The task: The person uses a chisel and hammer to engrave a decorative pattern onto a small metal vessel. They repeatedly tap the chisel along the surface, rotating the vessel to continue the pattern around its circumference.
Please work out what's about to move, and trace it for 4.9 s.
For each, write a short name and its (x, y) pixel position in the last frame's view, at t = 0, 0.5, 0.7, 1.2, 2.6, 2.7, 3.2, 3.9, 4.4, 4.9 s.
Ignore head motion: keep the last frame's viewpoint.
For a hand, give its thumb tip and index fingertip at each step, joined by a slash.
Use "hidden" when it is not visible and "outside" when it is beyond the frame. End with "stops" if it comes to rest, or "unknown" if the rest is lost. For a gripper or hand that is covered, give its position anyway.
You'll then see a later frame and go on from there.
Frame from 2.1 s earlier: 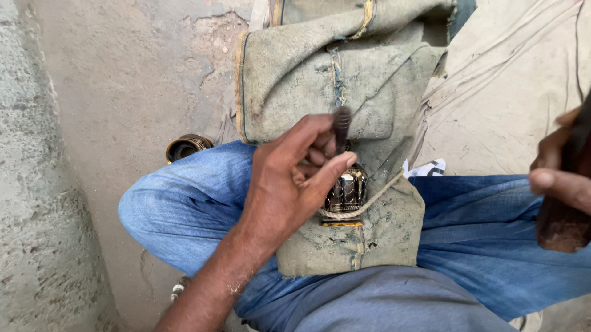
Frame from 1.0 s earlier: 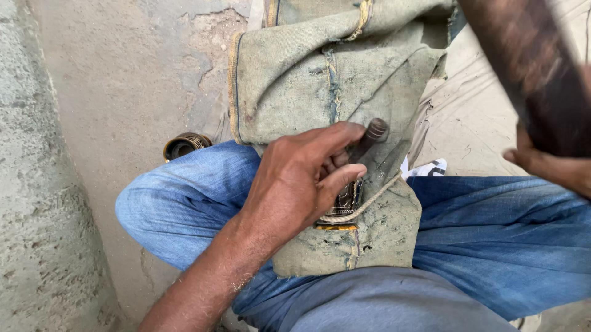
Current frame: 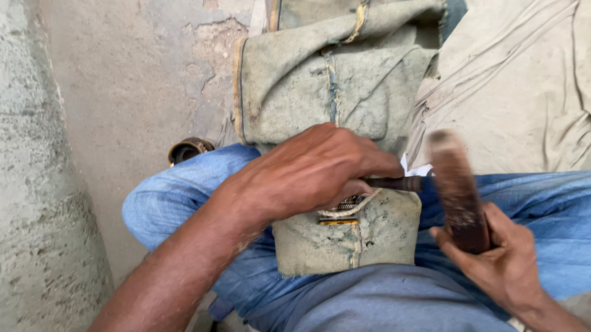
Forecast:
dark metal chisel: (390, 184) (343, 130) (354, 129) (368, 134) (317, 130) (317, 131) (344, 124) (372, 163) (367, 150) (395, 182)
wooden mallet stick: (459, 194) (473, 171) (514, 136) (509, 110) (417, 27) (440, 13) (468, 40) (553, 196) (526, 159) (477, 225)
left hand: (371, 190)/(407, 177) (348, 162)/(345, 130) (349, 163)/(354, 124) (360, 171)/(372, 120) (335, 149)/(316, 132) (335, 152)/(317, 132) (349, 157)/(341, 124) (365, 190)/(371, 151) (359, 180)/(368, 138) (372, 195)/(406, 172)
right hand: (445, 236)/(460, 226) (447, 199)/(450, 185) (472, 197)/(489, 168) (502, 177)/(517, 145) (484, 59)/(468, 8) (473, 56)/outside (508, 114)/(495, 64) (524, 201)/(551, 154) (476, 223)/(493, 195) (441, 261)/(465, 238)

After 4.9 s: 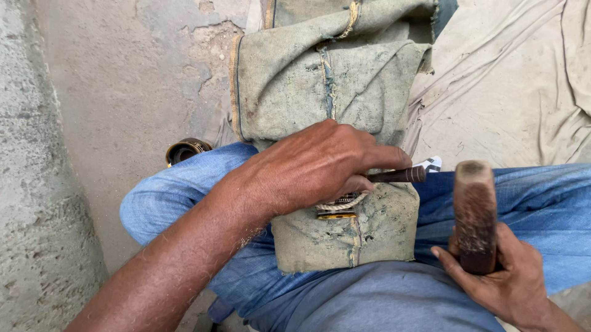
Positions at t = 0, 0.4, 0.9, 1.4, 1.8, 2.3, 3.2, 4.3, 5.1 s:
dark metal chisel: (392, 176) (396, 180) (394, 181) (396, 193) (381, 165) (379, 160) (386, 179) (325, 166) (302, 191)
wooden mallet stick: (476, 219) (477, 228) (469, 229) (533, 236) (556, 246) (565, 249) (469, 204) (417, 128) (358, 144)
small engraved black and brass vessel: (338, 202) (338, 202) (338, 202) (338, 202) (338, 202) (338, 202) (338, 202) (338, 202) (327, 172)
left hand: (370, 190)/(403, 166) (370, 190)/(409, 168) (376, 199)/(409, 171) (373, 180)/(416, 179) (368, 189)/(387, 155) (368, 188)/(382, 143) (370, 197)/(397, 168) (341, 179)/(324, 164) (313, 217)/(301, 189)
right hand: (440, 257)/(463, 233) (449, 267)/(474, 244) (450, 266)/(477, 238) (461, 268)/(480, 245) (496, 241)/(516, 230) (498, 240)/(509, 244) (473, 255)/(485, 232) (482, 129)/(453, 77) (362, 192)/(347, 153)

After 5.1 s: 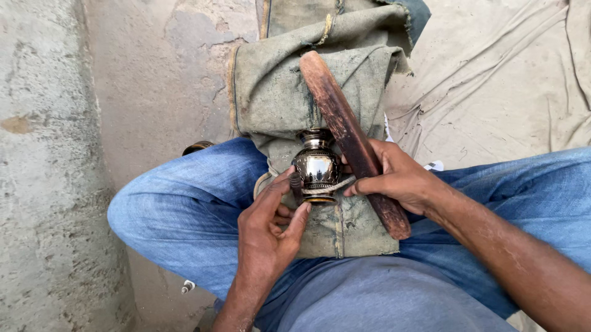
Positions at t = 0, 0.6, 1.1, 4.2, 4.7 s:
dark metal chisel: (296, 185) (286, 185) (300, 190) hidden (330, 211)
wooden mallet stick: (355, 145) (384, 130) (363, 136) (382, 149) (384, 149)
left hand: (306, 210)/(296, 183) (300, 206)/(295, 177) (307, 208)/(297, 177) (394, 302)/(394, 302) (319, 211)/(328, 195)
right hand: (357, 190)/(345, 154) (372, 179)/(367, 151) (363, 185)/(355, 143) (371, 180)/(363, 150) (372, 186)/(366, 156)

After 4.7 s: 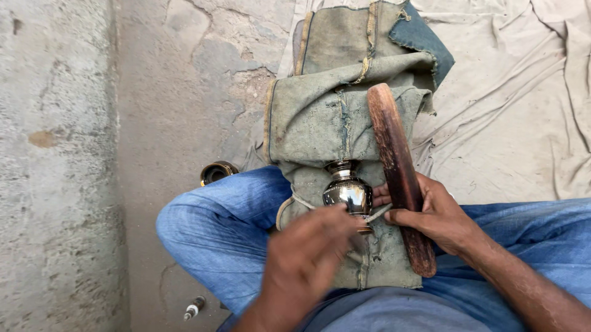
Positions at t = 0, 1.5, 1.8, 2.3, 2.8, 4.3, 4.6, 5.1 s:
dark metal chisel: (356, 242) (398, 210) (379, 185) (340, 185) (333, 182) (399, 178) (404, 200) (381, 180)
wooden mallet stick: (401, 180) (505, 252) outside outside (418, 87) (529, 193) (531, 215) (517, 173)
left hand: (344, 241)/(355, 226) (380, 221)/(411, 203) (370, 210)/(384, 172) (356, 203)/(345, 183) (355, 197)/(336, 190) (385, 207)/(409, 169) (384, 211)/(411, 193) (374, 204)/(384, 174)
right hand: (389, 216)/(382, 186) (512, 285)/(527, 277) (556, 226)/(590, 238) (557, 184)/outside (475, 117)/(487, 105) (505, 228)/(520, 206) (502, 222)/(514, 207) (522, 199)/(535, 170)

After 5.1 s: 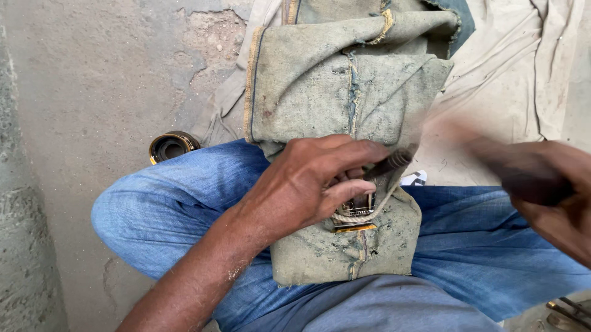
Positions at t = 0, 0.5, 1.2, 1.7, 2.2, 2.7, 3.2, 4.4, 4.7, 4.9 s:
dark metal chisel: (383, 167) (320, 156) (344, 151) (389, 164) (382, 151) (399, 174) (377, 153) (316, 148) (336, 142) (345, 137)
wooden mallet stick: (499, 157) (583, 80) (406, 36) (523, 133) (564, 142) (569, 179) (571, 142) (402, 11) (396, 84) (436, 62)
left hand: (374, 194)/(386, 160) (346, 173)/(324, 166) (359, 177)/(343, 148) (380, 193)/(385, 152) (374, 185)/(391, 133) (379, 192)/(417, 160) (369, 181)/(381, 140) (341, 163)/(318, 154) (353, 166)/(338, 151) (358, 165)/(346, 138)
right hand: (501, 182)/(516, 154) (518, 104)/(527, 69) (490, 105)/(450, 61) (512, 172)/(513, 155) (490, 184)/(502, 180) (499, 196)/(504, 178) (504, 162)/(520, 152) (480, 78)/(443, 32) (466, 78)/(421, 42) (499, 101)/(476, 64)

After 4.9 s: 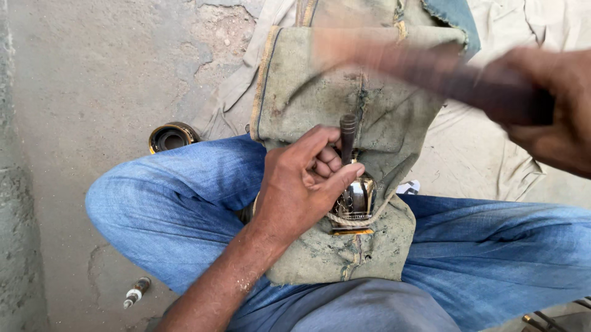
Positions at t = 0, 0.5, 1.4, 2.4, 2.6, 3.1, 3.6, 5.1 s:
dark metal chisel: (347, 142) (382, 158) (359, 146) (336, 134) (349, 135) (355, 162) (368, 169) (384, 147)
wooden mallet stick: (439, 77) (551, 107) (475, 113) (437, 51) (479, 92) (550, 90) (526, 132) (469, 203)
left hand: (358, 170)/(348, 142) (371, 184)/(376, 147) (358, 177)/(363, 133) (350, 161)/(339, 135) (355, 163)/(349, 134) (360, 192)/(353, 149) (365, 198)/(367, 154) (373, 173)/(384, 139)
right hand: (495, 119)/(477, 82) (520, 184)/(511, 153) (523, 132)/(527, 110) (519, 92)/(503, 56) (529, 106)/(520, 63) (517, 146)/(525, 116) (513, 195)/(520, 153) (421, 251)/(438, 204)

